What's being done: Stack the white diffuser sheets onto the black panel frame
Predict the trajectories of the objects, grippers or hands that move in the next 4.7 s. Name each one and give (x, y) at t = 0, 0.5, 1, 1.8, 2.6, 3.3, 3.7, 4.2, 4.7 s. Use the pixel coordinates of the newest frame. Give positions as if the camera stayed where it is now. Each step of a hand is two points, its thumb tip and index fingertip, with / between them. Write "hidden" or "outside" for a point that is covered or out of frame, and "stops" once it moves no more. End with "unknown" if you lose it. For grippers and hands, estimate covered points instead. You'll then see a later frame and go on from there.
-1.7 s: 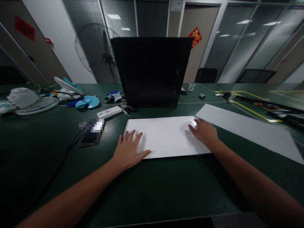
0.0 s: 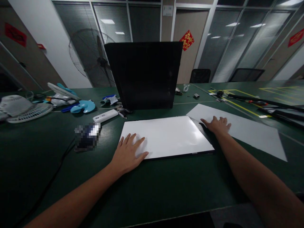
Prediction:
translucent white diffuser sheet: (240, 127) (241, 129) (190, 119) (172, 133) (167, 134) (162, 137) stops
left hand: (148, 153)/(144, 138) (148, 153)/(145, 138) (147, 152)/(142, 136) (145, 148)/(134, 131) (143, 147)/(135, 135) (145, 149)/(136, 135) (144, 150)/(137, 137) stops
right hand: (203, 119)/(215, 118) (208, 120)/(216, 120) (186, 121)/(189, 112) (164, 152)/(165, 137) (190, 123)/(202, 121) (182, 128)/(194, 125) (181, 129)/(192, 126) (185, 127)/(194, 127) (191, 123)/(196, 128)

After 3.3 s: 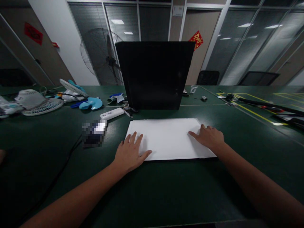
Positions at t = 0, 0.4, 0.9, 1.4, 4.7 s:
black display panel: (169, 140) (169, 140) (169, 140) (169, 140) (221, 149)
translucent white diffuser sheet: (170, 139) (169, 139) (169, 138) (169, 138) (230, 142)
left hand: (151, 150)/(142, 135) (150, 151)/(143, 137) (148, 151)/(142, 138) (148, 151)/(142, 138) (199, 148)/(204, 145)
right hand: (189, 131)/(201, 128) (188, 131)/(200, 129) (192, 130)/(201, 130) (198, 126)/(203, 131) unknown

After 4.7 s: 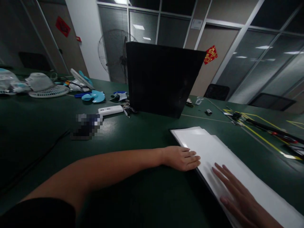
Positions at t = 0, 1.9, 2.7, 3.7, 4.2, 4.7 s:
black display panel: (216, 174) (196, 159) (168, 164) (155, 151) stops
grayish translucent sheet: hidden hidden (232, 146) (147, 141) (157, 152) (153, 148)
left hand: (191, 166)/(198, 164) (182, 167)/(189, 164) (150, 181)/(157, 168) (151, 180)/(156, 169) (149, 182)/(154, 173) (149, 182)/(155, 170)

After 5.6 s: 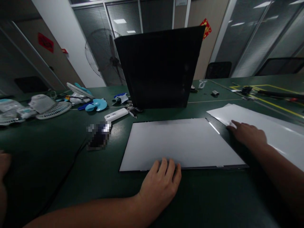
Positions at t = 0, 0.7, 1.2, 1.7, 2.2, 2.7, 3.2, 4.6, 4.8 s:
glossy white sheet: (268, 130) (266, 130) (225, 138) (195, 143) (183, 145) (175, 144) (173, 145) (131, 148) (131, 148)
translucent white diffuser sheet: hidden hidden hidden (255, 126) (255, 126) (255, 126) (255, 126) (249, 132) (218, 137)
right hand: (230, 124)/(233, 122) (231, 124)/(234, 120) (204, 133)/(199, 123) (182, 161)/(173, 151) (204, 136)/(208, 132) (206, 130)/(211, 123) (203, 133)/(208, 126) (218, 125)/(218, 122) (197, 145)/(191, 141)

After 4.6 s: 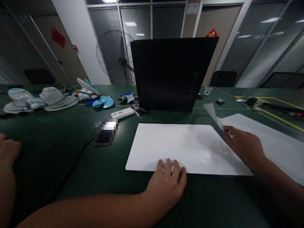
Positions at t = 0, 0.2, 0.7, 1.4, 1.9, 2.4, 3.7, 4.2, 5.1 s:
translucent white diffuser sheet: (257, 142) (226, 144) (207, 148) (197, 149) (194, 148) (191, 148) (184, 149) (143, 149) (143, 149)
translucent white diffuser sheet: (271, 135) (271, 135) (271, 135) (271, 135) (271, 135) (271, 135) (280, 145) (283, 150) (224, 146)
left hand: (180, 180)/(184, 168) (181, 179)/(184, 167) (184, 181)/(187, 168) (181, 179)/(186, 169) (178, 178)/(183, 168) (177, 176)/(179, 166) (180, 178)/(185, 167) (181, 179)/(187, 167) (184, 180)/(193, 167)
right hand: (225, 132)/(224, 129) (204, 150)/(197, 146) (200, 153)/(193, 144) (217, 134)/(224, 127) (218, 133)/(225, 126) (219, 133)/(228, 127) (238, 134)/(246, 137) (229, 131)/(229, 133) (205, 168)/(202, 167)

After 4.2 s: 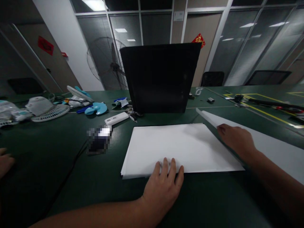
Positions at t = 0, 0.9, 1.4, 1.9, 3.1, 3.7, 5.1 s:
translucent white diffuser sheet: (261, 142) (208, 145) (197, 148) (195, 148) (181, 148) (179, 147) (178, 150)
left hand: (177, 179)/(182, 167) (181, 180)/(188, 167) (177, 179)/(184, 167) (174, 178)/(181, 167) (173, 178)/(178, 166) (169, 177)/(176, 164) (142, 145)/(136, 134)
right hand: (219, 128)/(220, 130) (199, 166)/(196, 166) (216, 131)/(226, 133) (216, 133)/(225, 130) (214, 131)/(214, 128) (208, 135)/(213, 130) (197, 147)/(195, 132)

